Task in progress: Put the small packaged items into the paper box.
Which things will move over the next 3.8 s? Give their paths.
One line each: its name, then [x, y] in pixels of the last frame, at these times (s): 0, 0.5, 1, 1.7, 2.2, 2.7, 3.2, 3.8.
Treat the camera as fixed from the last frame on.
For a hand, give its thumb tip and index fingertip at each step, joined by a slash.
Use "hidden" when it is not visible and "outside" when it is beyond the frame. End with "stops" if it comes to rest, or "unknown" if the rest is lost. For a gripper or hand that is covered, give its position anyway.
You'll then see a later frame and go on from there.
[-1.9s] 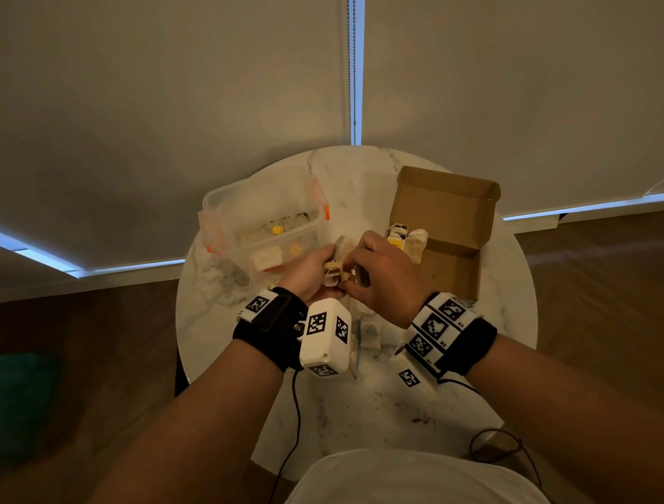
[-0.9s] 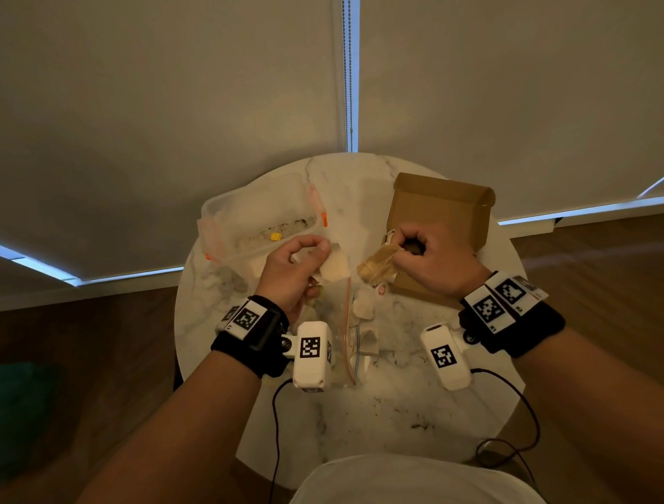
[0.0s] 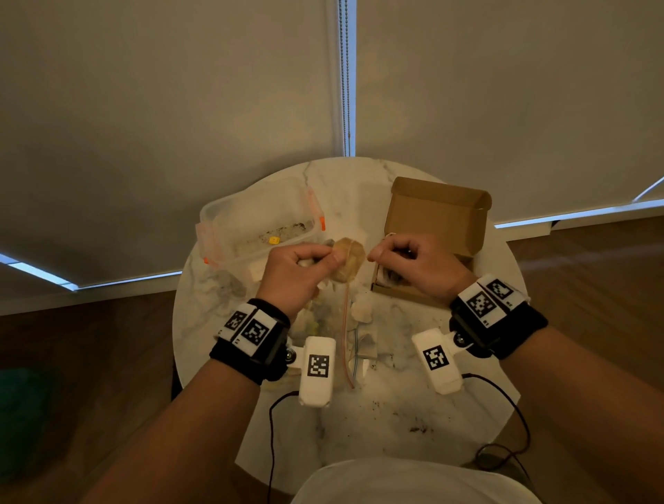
brown tea bag with white tag: [348, 260] [350, 254] [357, 248] [360, 251] [347, 251] [350, 256] [353, 254] [363, 248]
dark gray tea bag: hidden hidden hidden [393, 255] [385, 249] [386, 254] [420, 242] [408, 272]
left hand: [337, 252]/[337, 254] [337, 248]/[336, 250] [352, 255]/[344, 250] [349, 242]/[349, 233] [339, 243]/[341, 243] [341, 246]/[345, 245] [346, 244]/[348, 242] [355, 241]/[357, 237]
right hand: [372, 251]/[370, 260] [361, 257]/[364, 265] [370, 250]/[372, 258] [372, 251]/[376, 260] [383, 250]/[377, 236] [393, 254]/[376, 235] [421, 240]/[418, 235] [417, 261]/[422, 266]

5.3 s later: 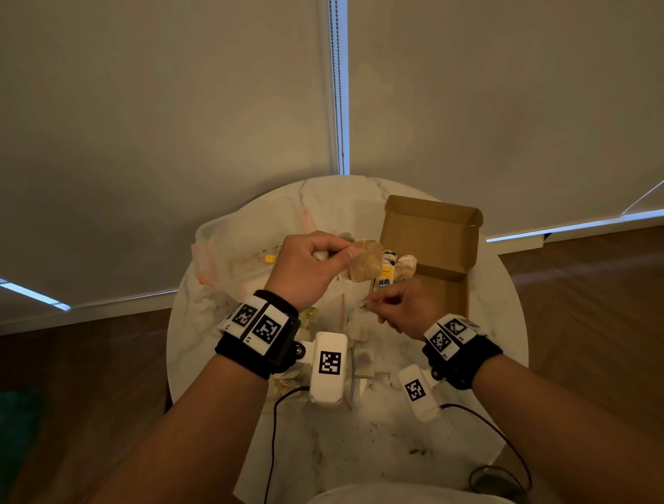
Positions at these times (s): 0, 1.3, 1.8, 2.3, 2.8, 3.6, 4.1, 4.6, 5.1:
brown tea bag with white tag: [364, 261] [371, 281] [409, 284] [402, 292] [403, 286] [403, 291] [403, 297] stops
tea bag with yellow-green tag: hidden hidden [351, 279] [347, 275] [346, 274] [355, 271] [362, 268] [356, 266] [352, 264]
left hand: [354, 249]/[355, 247] [358, 269]/[360, 269] [347, 260]/[353, 261] [343, 258]/[348, 260] [342, 259]/[347, 261] [330, 263]/[335, 264] [346, 264]/[347, 258] [356, 257]/[358, 251] [338, 249]/[343, 249]
right hand: [368, 304]/[365, 303] [378, 275]/[376, 272] [411, 276]/[413, 272] [404, 291]/[408, 288] [404, 287]/[413, 281] [365, 267]/[362, 265] [368, 261]/[367, 261] [358, 256]/[352, 252] [353, 272]/[354, 273]

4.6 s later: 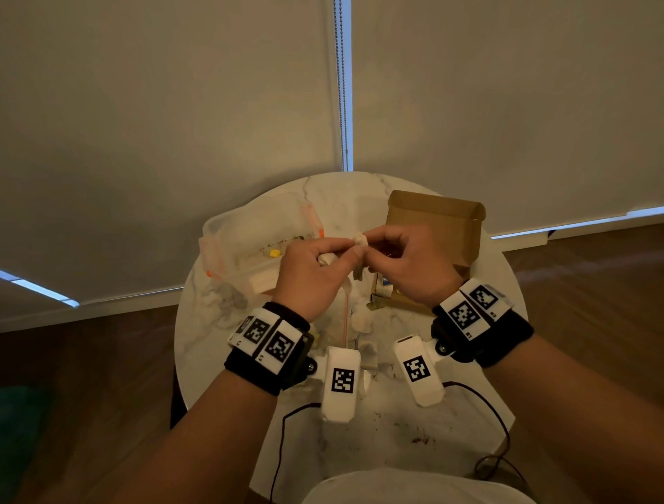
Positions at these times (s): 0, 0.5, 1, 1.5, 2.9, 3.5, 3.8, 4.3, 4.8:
tea bag with yellow-green tag: [360, 255] [356, 253] [355, 250] [354, 248] [358, 275] [367, 255] [357, 250] [351, 252] [345, 255]
pale tea bag with green tag: hidden hidden hidden hidden hidden hidden hidden [338, 255] [364, 237]
left hand: [360, 246]/[362, 240] [343, 238]/[347, 238] [338, 231]/[341, 237] [339, 230]/[343, 234] [348, 256]/[354, 262] [342, 261]/[352, 246] [339, 239]/[356, 243] [314, 220]/[347, 240] [315, 227]/[343, 241]
right hand: [362, 245]/[356, 241] [357, 261]/[358, 263] [356, 300]/[350, 304] [364, 315]/[353, 315] [368, 264]/[362, 252] [374, 247]/[375, 237] [363, 241]/[372, 234] [352, 253]/[345, 247] [378, 219]/[375, 217]

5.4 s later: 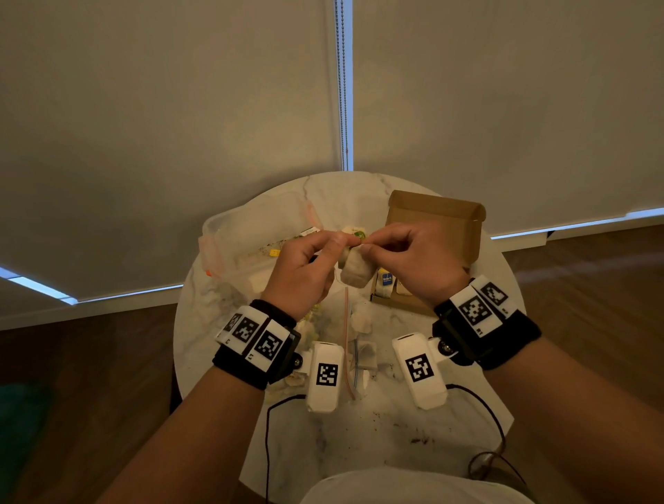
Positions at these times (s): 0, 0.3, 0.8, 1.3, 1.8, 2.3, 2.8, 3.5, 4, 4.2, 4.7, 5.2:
tea bag with yellow-green tag: [354, 239] [363, 235] [358, 245] [334, 250] [338, 243] [346, 223] [346, 221] [356, 235] [355, 265] [356, 263] [360, 264] [360, 267]
pale tea bag with green tag: [358, 267] [367, 262] [363, 271] [363, 262] [365, 253] [369, 235] [361, 232] [373, 253] [367, 272] [367, 273] [372, 277] [380, 257]
left hand: [334, 232]/[356, 238] [326, 233]/[339, 245] [355, 240]/[358, 238] [329, 237]/[339, 233] [343, 244]/[347, 240] [352, 231]/[354, 229] [348, 226]/[350, 222] [358, 246]/[363, 236] [358, 267]/[362, 267] [360, 263]/[363, 263] [360, 262]/[365, 259] [363, 270]/[363, 261]
right hand: [364, 247]/[360, 244] [374, 242]/[373, 239] [369, 252]/[364, 249] [372, 245]/[363, 235] [365, 236]/[365, 221] [362, 259]/[362, 230] [362, 290]/[350, 289] [378, 273]/[370, 273] [379, 238]/[378, 232] [381, 246]/[374, 244] [379, 271]/[377, 262] [387, 252]/[386, 250]

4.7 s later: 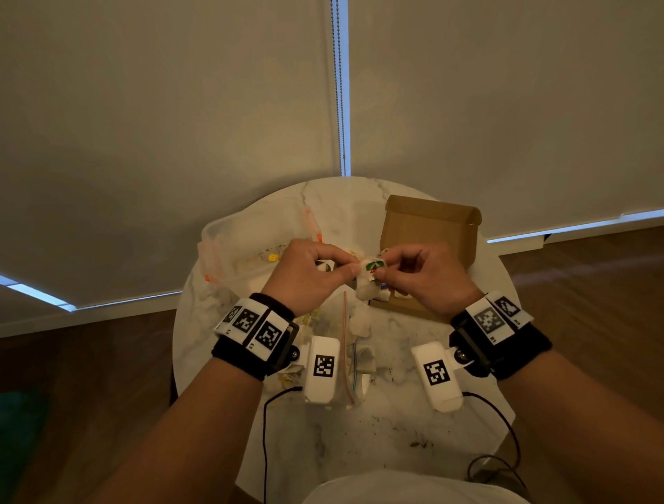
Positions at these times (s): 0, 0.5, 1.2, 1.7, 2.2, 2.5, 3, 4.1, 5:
tea bag with yellow-green tag: [357, 268] [357, 271] [357, 264] [406, 285] [399, 289] [399, 288] hidden [397, 283] [397, 283]
pale tea bag with green tag: [368, 281] [377, 261] [359, 269] [407, 283] [402, 286] [401, 285] hidden hidden [402, 274]
white tea bag with blue tag: hidden hidden hidden hidden hidden hidden [335, 266] [361, 266] [356, 250]
left hand: [357, 267]/[362, 263] [360, 274]/[359, 265] [362, 266]/[358, 257] [359, 250]/[358, 245] [357, 251]/[357, 246] [350, 246]/[352, 244] [328, 264]/[346, 245] [349, 254]/[355, 250] [342, 238]/[348, 237]
right hand: [375, 274]/[374, 266] [383, 256]/[382, 254] [367, 267]/[362, 256] [413, 276]/[414, 272] [407, 284]/[410, 287] [408, 282]/[410, 286] [367, 259]/[367, 254] [363, 251]/[360, 252] [360, 314]/[347, 310]

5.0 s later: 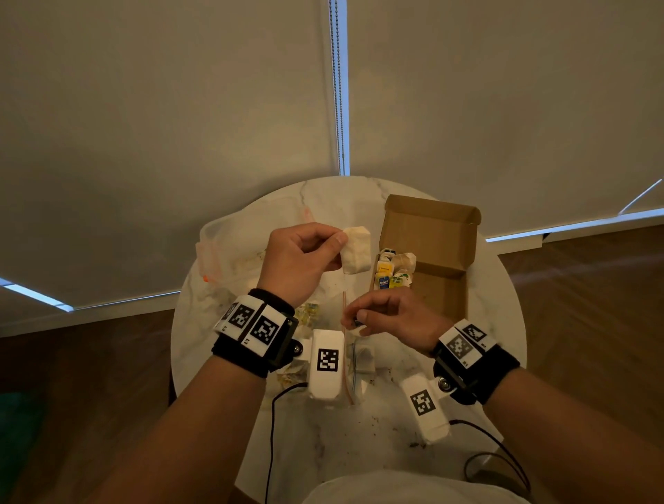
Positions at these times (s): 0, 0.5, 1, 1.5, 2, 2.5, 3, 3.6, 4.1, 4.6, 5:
white tea bag with blue tag: [356, 250] [355, 250] [359, 279] [356, 277] [361, 271] [410, 282] [381, 288] [381, 290] [379, 289] [379, 289] hidden
tea bag with yellow tag: [364, 360] [364, 360] [364, 360] [364, 360] [364, 360] [364, 360] [364, 360] [364, 360] [365, 337] [365, 310] [364, 309]
left hand: [342, 238]/[347, 237] [341, 237]/[346, 235] [346, 264]/[353, 265] [345, 261]/[352, 262] [355, 262]/[358, 260] [340, 263]/[346, 264] [338, 266]/[344, 266] [336, 269]/[342, 268] [349, 344]/[343, 339] [358, 329]/[353, 321] [363, 313]/[361, 310]
right hand: [359, 315]/[347, 311] [371, 303]/[365, 300] [369, 242]/[365, 225] [369, 255]/[364, 254] [369, 263]/[369, 263] [415, 280]/[416, 276] [384, 292]/[385, 289] [386, 291]/[393, 297] [369, 376]/[362, 348] [372, 312]/[369, 307] [371, 308]/[367, 297]

